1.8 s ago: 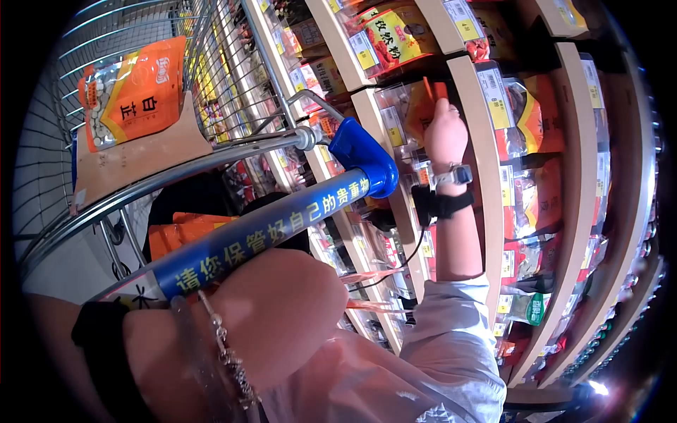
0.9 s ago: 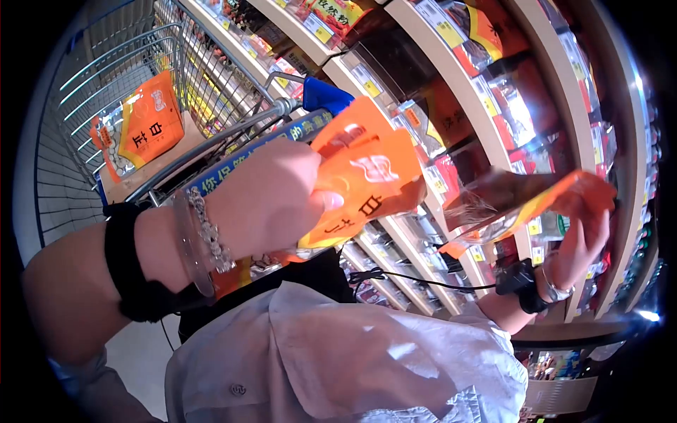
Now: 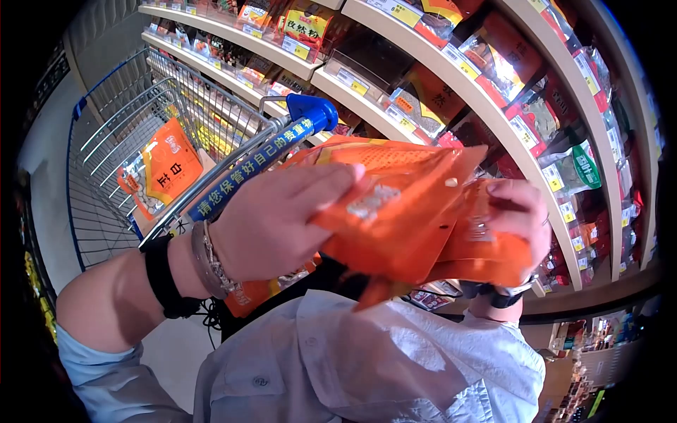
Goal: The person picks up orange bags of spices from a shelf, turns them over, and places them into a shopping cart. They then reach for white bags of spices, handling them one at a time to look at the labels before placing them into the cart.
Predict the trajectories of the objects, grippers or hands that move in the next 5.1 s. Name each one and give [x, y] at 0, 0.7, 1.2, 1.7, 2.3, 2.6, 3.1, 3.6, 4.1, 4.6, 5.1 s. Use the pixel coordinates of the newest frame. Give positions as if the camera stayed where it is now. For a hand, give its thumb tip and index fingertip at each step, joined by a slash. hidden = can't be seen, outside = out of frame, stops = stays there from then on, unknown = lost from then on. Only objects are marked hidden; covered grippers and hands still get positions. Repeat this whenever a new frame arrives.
bunch of orange spice bags: [391, 206] [382, 238] [383, 235] [389, 235] [339, 175] [347, 218] [327, 222] [327, 226] [366, 227] [344, 232] [340, 222]
orange spice bag: [476, 241] [486, 296] [447, 320] [438, 309] [423, 227] [412, 181] [389, 112] [378, 52] [383, 138] [378, 148] [392, 69]
left hand: [329, 225]/[361, 184] [356, 270]/[370, 227] [360, 247]/[369, 211] [345, 222]/[359, 190] [326, 188]/[329, 173] [321, 155]/[333, 176] [308, 177]/[292, 175] [312, 195]/[313, 184] [327, 208]/[358, 154] [321, 200]/[326, 190] [320, 199]/[317, 187]
right hand: [481, 239]/[489, 216] [499, 295]/[495, 284] [436, 291]/[447, 281] [435, 277]/[446, 266] [410, 180]/[409, 172] [393, 158]/[393, 149] [426, 124]/[419, 112] [424, 63]/[423, 57] [436, 169]/[444, 127] [386, 184]/[368, 163] [415, 51]/[405, 48]

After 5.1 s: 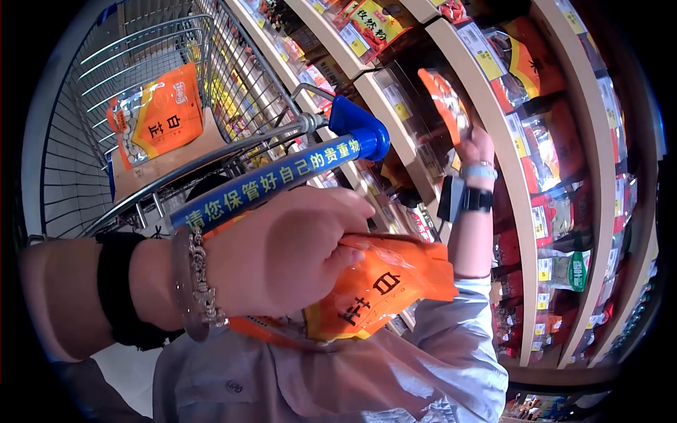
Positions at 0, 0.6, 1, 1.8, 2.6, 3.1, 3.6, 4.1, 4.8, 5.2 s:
bunch of orange spice bags: [365, 286] [379, 234] [377, 224] [400, 232] hidden hidden hidden hidden hidden outside
orange spice bag: [157, 116] [157, 116] [157, 116] [157, 116] [157, 116] [153, 116] hidden [105, 209] outside [241, 300]
left hand: [349, 251]/[349, 233] [332, 256]/[345, 237] [336, 246]/[352, 223] [380, 185]/[356, 174] unknown
right hand: [476, 101]/[467, 93] [443, 58]/[447, 56] [448, 68]/[457, 65] [481, 293]/[440, 210] [162, 62]/[150, 37] [171, 114]/[171, 103] unknown

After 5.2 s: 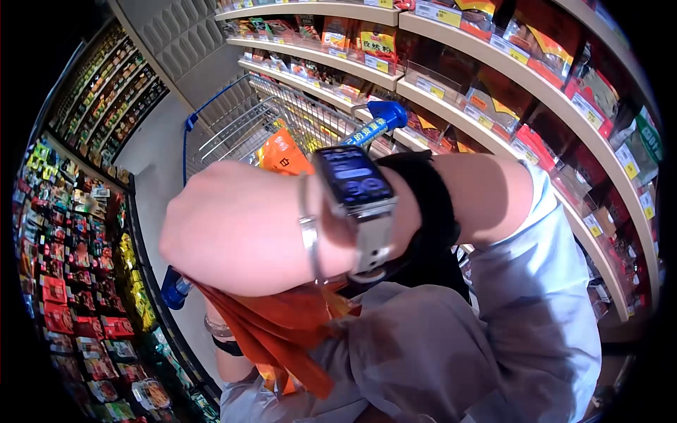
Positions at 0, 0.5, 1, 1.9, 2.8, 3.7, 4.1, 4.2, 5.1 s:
bunch of orange spice bags: [275, 333] [285, 294] [192, 297] [207, 280] [195, 306] [170, 310] [160, 326] [156, 329] [220, 347]
orange spice bag: [297, 182] [338, 161] [444, 73] hidden hidden hidden hidden hidden hidden
orange spice bag: [281, 154] [281, 154] [281, 154] [281, 154] [281, 154] [259, 162] [279, 111] [289, 118] [366, 148]
left hand: [247, 274]/[244, 284] [266, 251]/[264, 264] [161, 278]/[163, 291] [168, 244]/[166, 257] [153, 273]/[151, 292] [152, 278]/[148, 291] [148, 280]/[148, 295] [147, 280]/[148, 295] [184, 296]/[194, 303]
right hand: [226, 251]/[230, 236] [374, 222]/[363, 214] [457, 67]/[455, 65] [449, 36]/[452, 29] [255, 80]/[253, 78] [248, 136]/[245, 135] [258, 75]/[266, 68] [269, 81]/[282, 74] [402, 119]/[434, 115]

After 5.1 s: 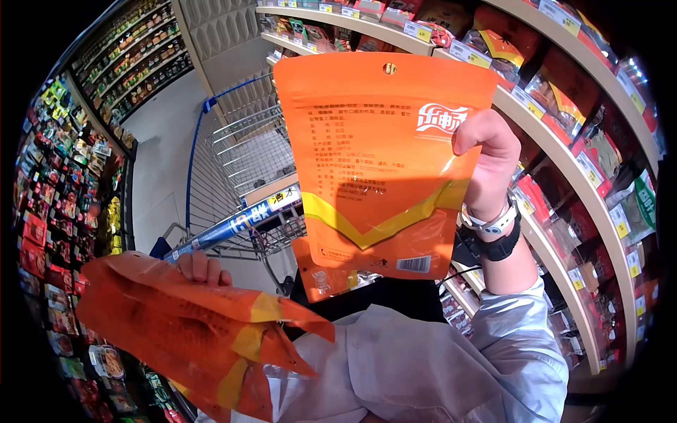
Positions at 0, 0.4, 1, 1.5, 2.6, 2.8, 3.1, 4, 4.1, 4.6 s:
bunch of orange spice bags: [201, 328] [242, 318] [270, 300] [228, 317] [289, 265] [338, 267] [362, 294] [370, 272] [368, 273] [382, 266]
orange spice bag: [383, 167] [383, 180] [343, 252] [337, 299] hidden hidden hidden hidden hidden hidden
left hand: [175, 268]/[185, 277] [229, 266]/[241, 243] [260, 267]/[260, 234] [225, 255]/[238, 255] [257, 242]/[267, 222] [302, 250]/[307, 234] [343, 285]/[346, 266] [359, 318]/[355, 267] [357, 318]/[349, 267] [362, 314]/[351, 261]
right hand: [429, 145]/[457, 148] [436, 162]/[461, 165] [364, 284]/[346, 247] [371, 311]/[348, 293] [387, 302]/[376, 230] [380, 279]/[381, 219] [391, 279]/[387, 244] [393, 305]/[396, 243] [402, 308]/[391, 254] [398, 308]/[383, 278]

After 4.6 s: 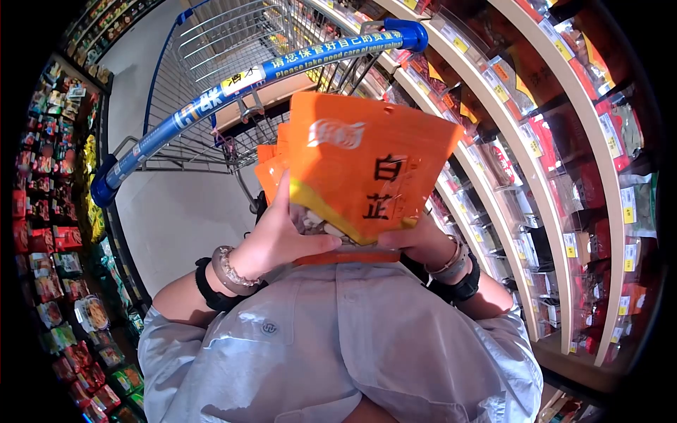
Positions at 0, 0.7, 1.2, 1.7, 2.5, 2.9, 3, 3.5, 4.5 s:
bunch of orange spice bags: [365, 174] [374, 170] [395, 164] [482, 103] [480, 31] [484, 23] [483, 23] [482, 26] hidden
left hand: [334, 237]/[324, 164] [354, 194]/[339, 149] [378, 186]/[356, 141] [330, 195]/[333, 151] [319, 193]/[325, 158] [320, 186]/[325, 152] [320, 185]/[325, 152] [320, 183]/[326, 151] [314, 182]/[321, 151]
right hand: [381, 234]/[365, 191] [398, 208]/[374, 176] [416, 196]/[399, 167] [507, 108]/[485, 103] [503, 19]/[489, 22] [503, 17]/[494, 16] [502, 15]/[495, 14] [491, 12]/[491, 9] [473, 39]/[477, 32]

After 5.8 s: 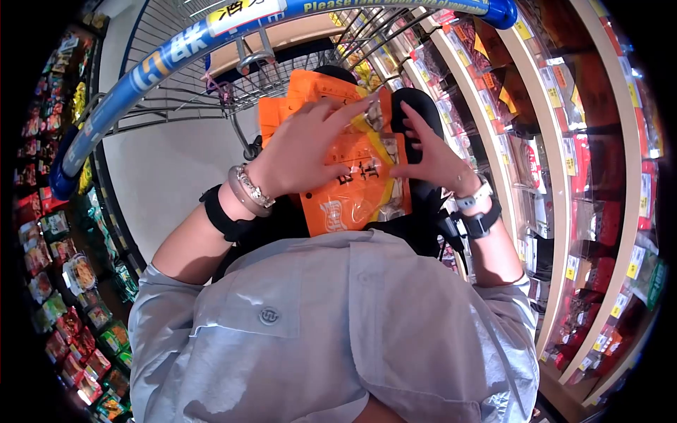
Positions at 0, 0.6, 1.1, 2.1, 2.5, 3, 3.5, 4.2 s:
orange spice bag: [354, 185] [372, 174] [558, 166] [441, 103] [399, 67] [382, 66] [79, 230] [98, 220]
stack of orange spice bags: [317, 100] [317, 100] [317, 100] [317, 100] [317, 100] [317, 100] [325, 132] [314, 186]
left hand: [343, 164]/[365, 100] [296, 206]/[313, 159] [325, 294]/[403, 198] [409, 166]/[390, 117] [371, 135]/[337, 101] [360, 138]/[336, 101] [97, 214]/[108, 199] [91, 219]/[111, 196]
right hand: [395, 173]/[402, 109] [411, 178]/[407, 155] [502, 156]/[489, 176] [511, 175]/[493, 131] [476, 166]/[479, 131] [480, 166]/[474, 123] [346, 113]/[345, 78] [349, 177]/[332, 152]

